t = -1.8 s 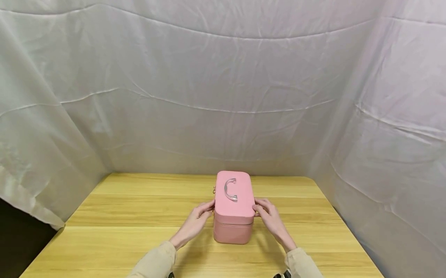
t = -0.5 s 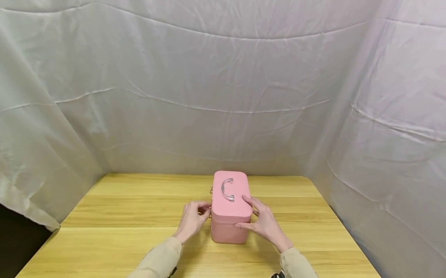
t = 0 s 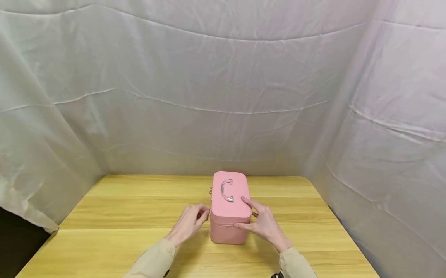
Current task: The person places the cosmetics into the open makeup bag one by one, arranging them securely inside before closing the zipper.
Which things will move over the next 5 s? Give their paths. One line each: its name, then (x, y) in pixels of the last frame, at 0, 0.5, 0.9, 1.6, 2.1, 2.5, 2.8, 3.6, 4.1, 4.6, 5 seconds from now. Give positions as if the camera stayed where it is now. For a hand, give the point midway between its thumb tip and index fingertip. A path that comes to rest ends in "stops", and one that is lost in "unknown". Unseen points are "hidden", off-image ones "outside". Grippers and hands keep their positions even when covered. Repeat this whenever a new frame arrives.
pink makeup case with silver handle: (230, 208) (230, 208) (230, 208) (230, 208) (230, 208) (231, 208) (229, 208) (215, 208) (210, 208) stops
left hand: (210, 213) (209, 225) (212, 230) (225, 237) (230, 235) (222, 223) (213, 202) (201, 202) stops
right hand: (239, 211) (239, 212) (240, 212) (239, 212) (239, 211) (239, 211) (239, 211) (224, 212) (221, 209) (225, 223) (216, 234)

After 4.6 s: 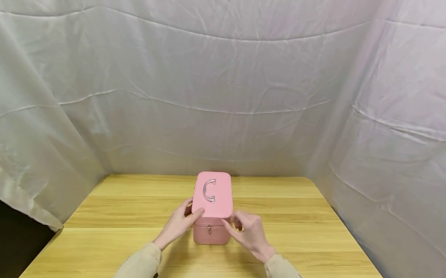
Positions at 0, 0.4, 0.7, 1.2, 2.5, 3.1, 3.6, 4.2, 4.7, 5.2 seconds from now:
left hand: (202, 203) (201, 204) (201, 204) (201, 204) (201, 203) (200, 203) (199, 203) (192, 198) stops
right hand: (228, 222) (218, 234) (214, 234) (214, 234) (215, 236) (227, 234) (234, 231) (220, 235) (209, 235) (211, 236)

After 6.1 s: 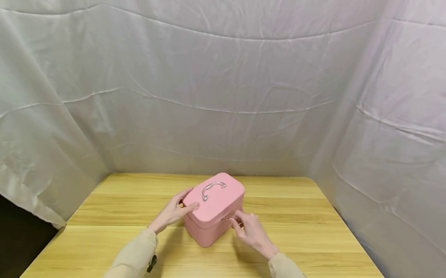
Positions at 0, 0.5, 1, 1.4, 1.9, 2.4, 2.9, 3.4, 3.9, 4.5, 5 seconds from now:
right hand: (233, 223) (235, 223) (231, 222) (225, 222) (223, 222) (224, 223) (232, 223) (242, 222) (230, 228) (224, 230) (228, 233)

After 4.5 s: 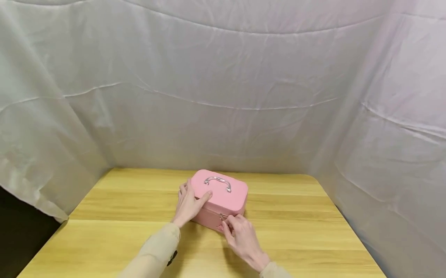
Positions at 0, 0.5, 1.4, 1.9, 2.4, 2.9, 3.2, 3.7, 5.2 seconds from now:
left hand: (201, 185) (201, 183) (195, 184) (202, 186) (201, 188) (205, 185) (204, 185) (210, 192) (208, 189)
right hand: (225, 227) (229, 230) (237, 224) (224, 227) (226, 229) (235, 224) (240, 222) (241, 223) (228, 228)

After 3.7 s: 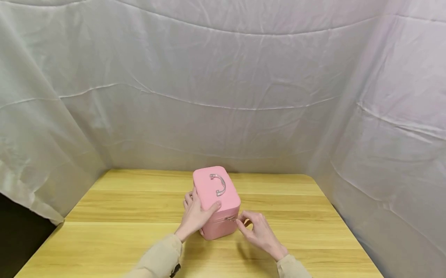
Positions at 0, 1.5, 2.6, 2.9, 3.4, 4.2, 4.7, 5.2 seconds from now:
right hand: (238, 223) (225, 228) (235, 228) (240, 225) (244, 220) (244, 217) (248, 220) (245, 209)

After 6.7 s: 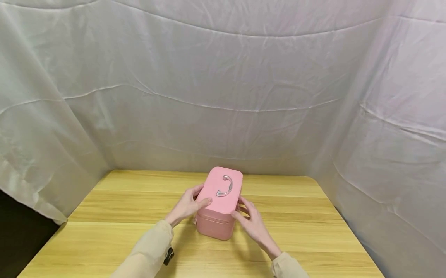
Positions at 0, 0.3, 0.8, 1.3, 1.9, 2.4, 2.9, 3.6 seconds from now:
left hand: (209, 191) (210, 193) (208, 197) (203, 191) (202, 177) (200, 180) (199, 184) unknown
right hand: (236, 204) (235, 202) (237, 200) (239, 199) (240, 199) (248, 202) (249, 201) unknown

